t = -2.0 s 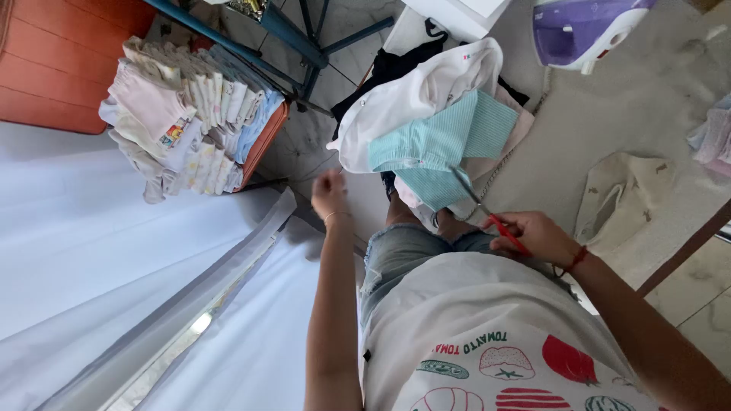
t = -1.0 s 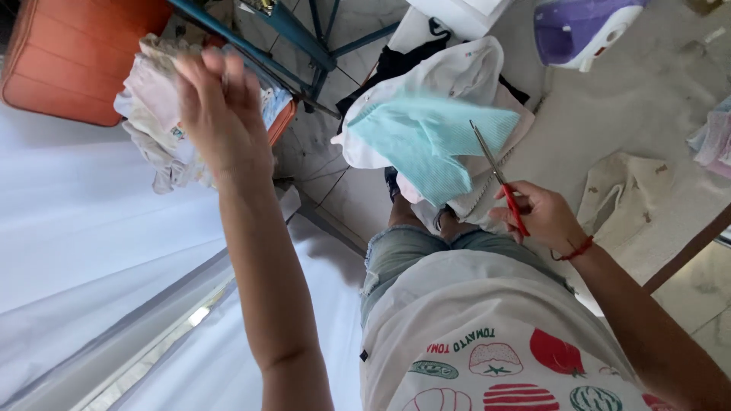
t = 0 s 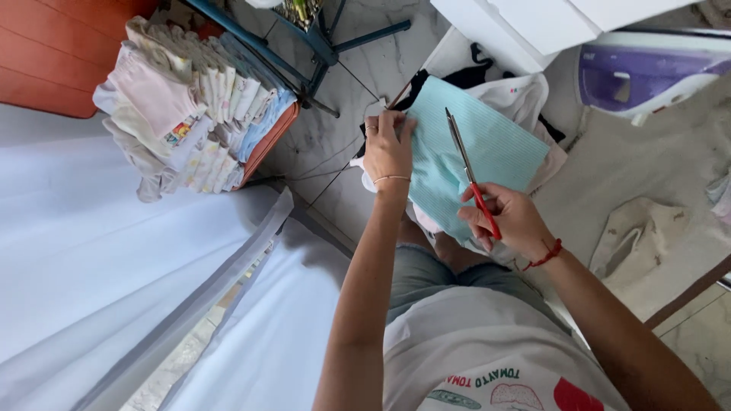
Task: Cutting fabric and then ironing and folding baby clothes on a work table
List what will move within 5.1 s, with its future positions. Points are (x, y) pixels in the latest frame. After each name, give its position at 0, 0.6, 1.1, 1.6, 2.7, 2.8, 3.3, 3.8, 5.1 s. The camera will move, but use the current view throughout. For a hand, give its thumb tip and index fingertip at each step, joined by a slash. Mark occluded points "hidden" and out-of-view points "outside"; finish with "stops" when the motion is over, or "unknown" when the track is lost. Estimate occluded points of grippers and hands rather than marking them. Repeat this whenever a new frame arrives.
mint green baby pants: (468, 154) (463, 142) (459, 142) (453, 142) (456, 157) stops
red-handled scissors: (473, 183) (455, 172) (450, 162) (469, 168) (623, 159) stops
cream baby bib: (637, 240) (637, 240) (637, 240) (637, 240) (637, 240) (637, 240) (637, 240) (637, 240) (631, 267)
left hand: (416, 120)/(398, 119) (403, 114)/(395, 116) (398, 119)/(392, 121) (348, 136)/(353, 140) (525, 185)/(530, 166) (535, 169)/(530, 172) (473, 191)/(481, 182) (444, 217)/(467, 197) (647, 305)/(666, 278)
right hand: (459, 212)/(461, 202) (455, 178)/(448, 189) (451, 171)/(446, 175) (468, 183)/(459, 179) (618, 184)/(644, 169) (622, 186)/(637, 177) (557, 183)/(552, 182) (675, 279)/(668, 280) outside

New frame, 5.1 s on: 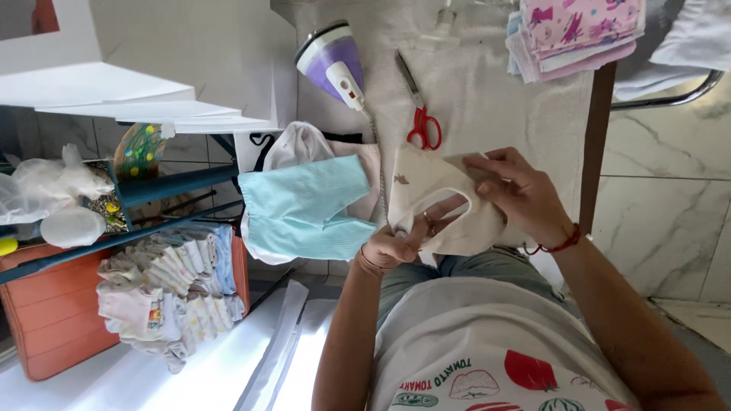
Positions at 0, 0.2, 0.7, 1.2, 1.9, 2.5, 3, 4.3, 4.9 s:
red-handled scissors: (419, 108) (419, 108) (419, 108) (416, 110) (396, 53) stops
cream baby bib: (443, 200) (437, 215) (389, 233) (390, 245) (392, 234) (432, 241) (445, 136) (411, 144) (412, 139)
purple and white iron: (333, 66) (333, 66) (333, 66) (333, 66) (328, 74) (543, 176) (512, 199) (490, 156) (467, 162)
left hand: (407, 247)/(409, 215) (396, 274)/(406, 218) (380, 282)/(401, 239) (391, 300)/(384, 282) (363, 276)/(377, 254) (433, 249)/(458, 219) (407, 148)/(385, 135) (371, 151)/(361, 153) (375, 150)/(366, 153)
right hand: (478, 183)/(473, 159) (473, 211)/(475, 212) (607, 125)/(607, 121) (412, 145)/(424, 112) (336, 121)/(350, 106) (541, 200)/(562, 200) (513, 206)/(532, 200) (472, 172)/(508, 165) (448, 169)/(479, 171)

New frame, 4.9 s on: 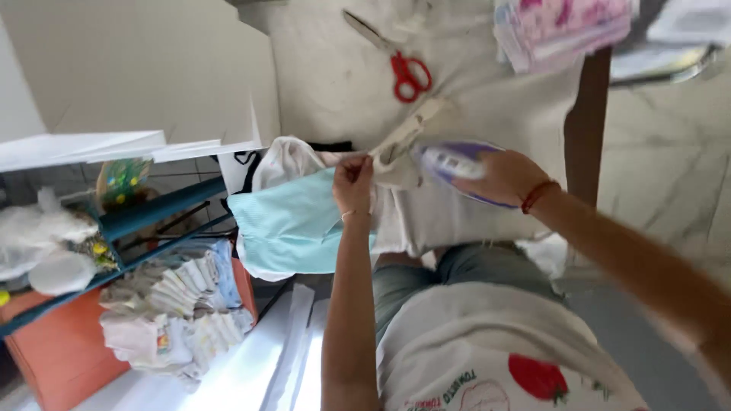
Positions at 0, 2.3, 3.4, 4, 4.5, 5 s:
mint green baby pants: (291, 224) (286, 237) (468, 195) (431, 169) (427, 161) (423, 153)
purple and white iron: (466, 169) hidden (556, 170) (556, 170) (486, 228) (447, 211)
left hand: (368, 160)/(359, 163) (308, 274)/(309, 275) (372, 203)/(394, 217) (366, 190)/(358, 181) (377, 178)/(367, 177) (368, 178)/(361, 175)
right hand: (447, 178)/(479, 174) outside (571, 197)/(572, 186) (567, 181)/(603, 152) (470, 236)/(470, 207) (430, 227)/(427, 196)

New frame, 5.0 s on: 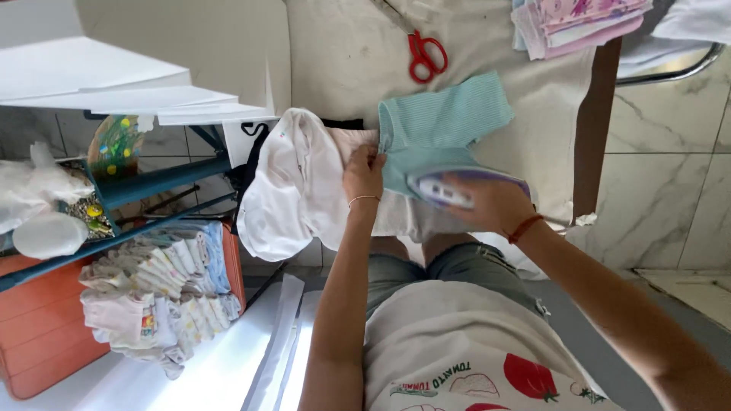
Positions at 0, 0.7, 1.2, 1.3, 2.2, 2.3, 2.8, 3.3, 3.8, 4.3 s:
mint green baby pants: (440, 135) (469, 155) (477, 216) (481, 220) (501, 141) (473, 155) (432, 171) (430, 169) (439, 168) (431, 174)
purple and white iron: (463, 192) (570, 151) (582, 156) stops
left hand: (383, 157)/(376, 154) (430, 165)/(406, 170) (461, 228)/(461, 217) (470, 239)/(477, 230) (389, 218)/(414, 216) (380, 226)/(396, 236) (378, 229)/(362, 225) (385, 233)/(377, 232) (379, 223)/(370, 219) (386, 232)/(379, 225)
right hand: (449, 204)/(447, 174) (563, 151)/(595, 114) (492, 204)/(479, 176) (499, 187)/(473, 185) (563, 158)/(543, 160) (510, 187)/(495, 186) (485, 122)/(496, 107) (490, 125)/(488, 110) (405, 165)/(417, 162) (474, 128)/(470, 120)

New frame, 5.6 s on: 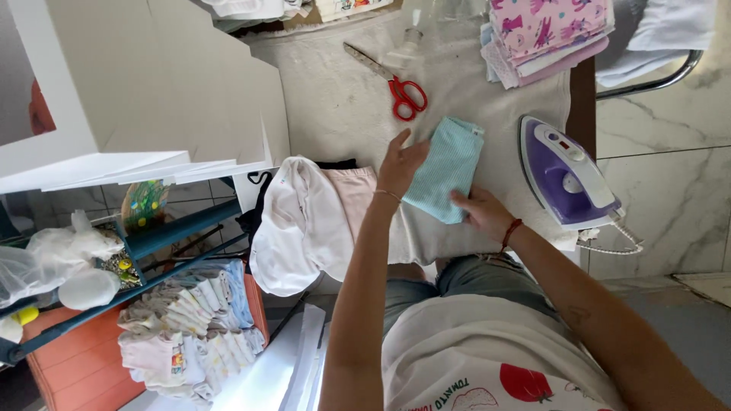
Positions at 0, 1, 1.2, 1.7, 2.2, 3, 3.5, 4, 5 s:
mint green baby pants: (445, 169) (441, 171) (444, 170) (448, 185) outside hidden hidden hidden hidden
white baby shirt with bear print: (299, 226) (299, 226) (299, 226) (299, 226) (299, 226) (287, 236) (316, 252) (344, 308) (436, 176)
left hand: (425, 148)/(408, 135) (419, 203)/(402, 200) (422, 200)/(401, 197) (459, 203)/(463, 205) (342, 228)/(344, 220) (291, 241)/(275, 242) (328, 281)/(341, 260) (357, 343)/(347, 338) (384, 150)/(377, 143)
right hand: (457, 187)/(446, 192) (452, 159)/(455, 157) (483, 187)/(490, 188) (446, 242)/(455, 187) outside (384, 155)/(375, 136) (342, 279)/(297, 254) (459, 327)/(428, 272) (531, 132)/(531, 113)

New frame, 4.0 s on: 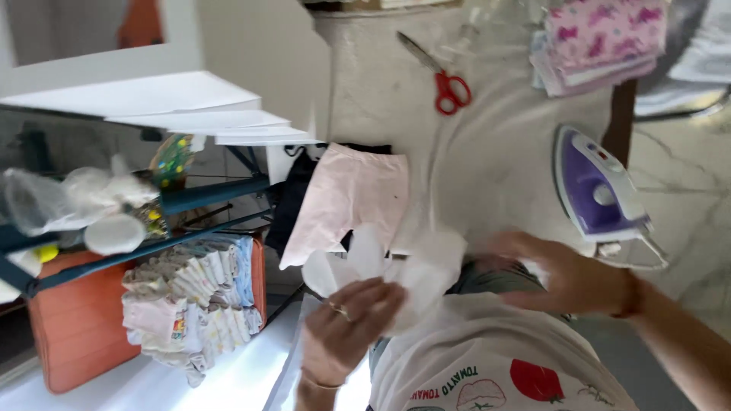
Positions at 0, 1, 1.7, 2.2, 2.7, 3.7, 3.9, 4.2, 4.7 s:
purple and white iron: (598, 185) (588, 181) (631, 200) (689, 212) (631, 255) (524, 177) (521, 210) (511, 170) (501, 174)
white baby shirt with bear print: (388, 272) (472, 169) (450, 170) (467, 175) (481, 188) (515, 166) (516, 163) (491, 178) (483, 192)
left hand: (403, 303)/(399, 294) (430, 135)/(425, 127) (526, 223)/(525, 214) (549, 214)/(539, 213) (550, 160)/(553, 156) (449, 138)/(442, 122) (451, 149)/(436, 131) (488, 252)/(486, 250) (512, 252)/(500, 255)
right hand: (502, 302)/(474, 248) (581, 132)/(584, 114) (649, 200)/(698, 160) (708, 219)/outside (666, 261)/(696, 231) (539, 179)/(548, 147) (532, 214)/(519, 183) (518, 168)/(525, 140) (514, 182)/(504, 150)

